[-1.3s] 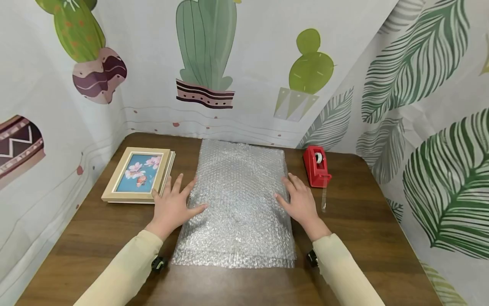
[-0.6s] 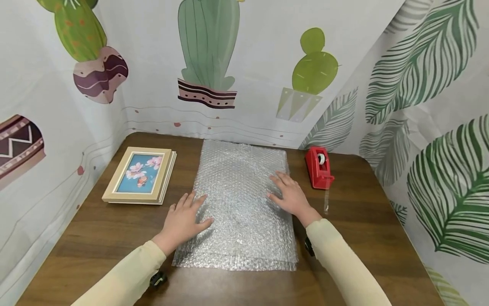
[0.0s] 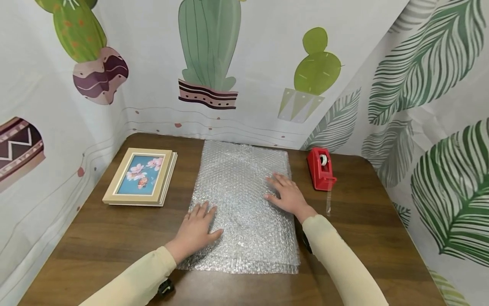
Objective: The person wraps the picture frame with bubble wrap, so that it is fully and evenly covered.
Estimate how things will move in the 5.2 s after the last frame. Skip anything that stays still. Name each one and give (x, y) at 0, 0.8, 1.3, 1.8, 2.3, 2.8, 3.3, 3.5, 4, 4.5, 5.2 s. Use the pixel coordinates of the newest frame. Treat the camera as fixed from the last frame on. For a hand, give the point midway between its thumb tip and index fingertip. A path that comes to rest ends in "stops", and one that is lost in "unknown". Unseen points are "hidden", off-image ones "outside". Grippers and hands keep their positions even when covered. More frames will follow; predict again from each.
clear bubble wrap: (241, 207) (242, 207) (241, 207) (241, 208) (240, 212) (238, 215) stops
left hand: (218, 220) (224, 230) (223, 230) (220, 230) (213, 229) (208, 228) (206, 228) (206, 229) (208, 234) (207, 233) (201, 229)
right hand: (267, 187) (266, 192) (265, 192) (267, 196) (268, 204) (268, 216) (268, 218) (269, 215) (269, 207) (268, 210) (266, 215)

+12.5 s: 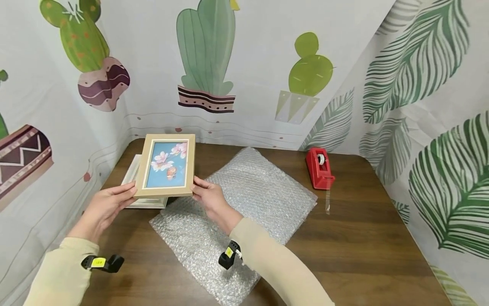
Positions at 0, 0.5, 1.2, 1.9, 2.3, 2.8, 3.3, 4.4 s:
wooden picture frame with blue flower print: (167, 165) (190, 163) (219, 162) (239, 169) (240, 178) (239, 189) (239, 197) (241, 201)
right hand: (192, 182) (213, 181) (243, 183) (264, 191) (265, 198) (263, 211) (262, 219) (264, 222)

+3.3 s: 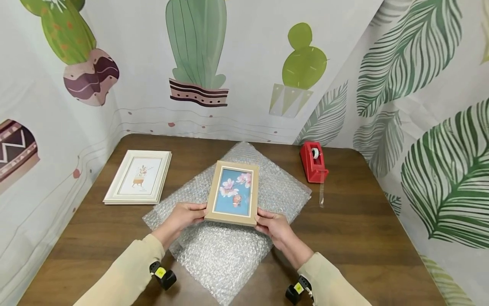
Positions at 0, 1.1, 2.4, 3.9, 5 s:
right hand: (257, 214) (259, 217) (258, 221) (243, 265) (245, 245)

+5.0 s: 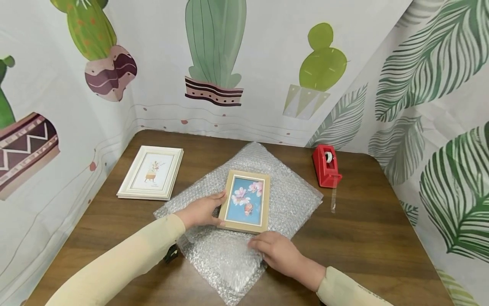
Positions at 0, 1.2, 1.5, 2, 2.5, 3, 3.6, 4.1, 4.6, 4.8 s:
clear bubble wrap: (241, 215) (244, 207) (244, 206) stops
left hand: (226, 210) (222, 197) (222, 198) (222, 198) (222, 199) (230, 193) (243, 216) (238, 211) (251, 210) (252, 211)
right hand: (254, 247) (256, 211) (257, 207) (259, 203) (255, 204) stops

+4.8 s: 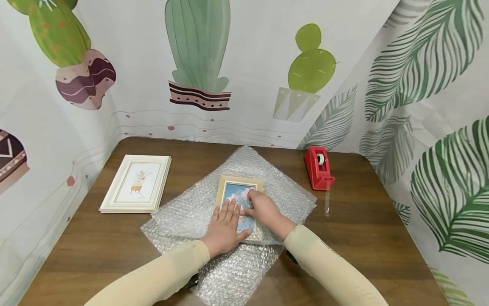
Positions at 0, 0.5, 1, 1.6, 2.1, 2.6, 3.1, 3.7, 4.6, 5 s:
right hand: (246, 209) (249, 207) (288, 179) (270, 164) (254, 157) (245, 155) (241, 185) (240, 198) (237, 203) (236, 209)

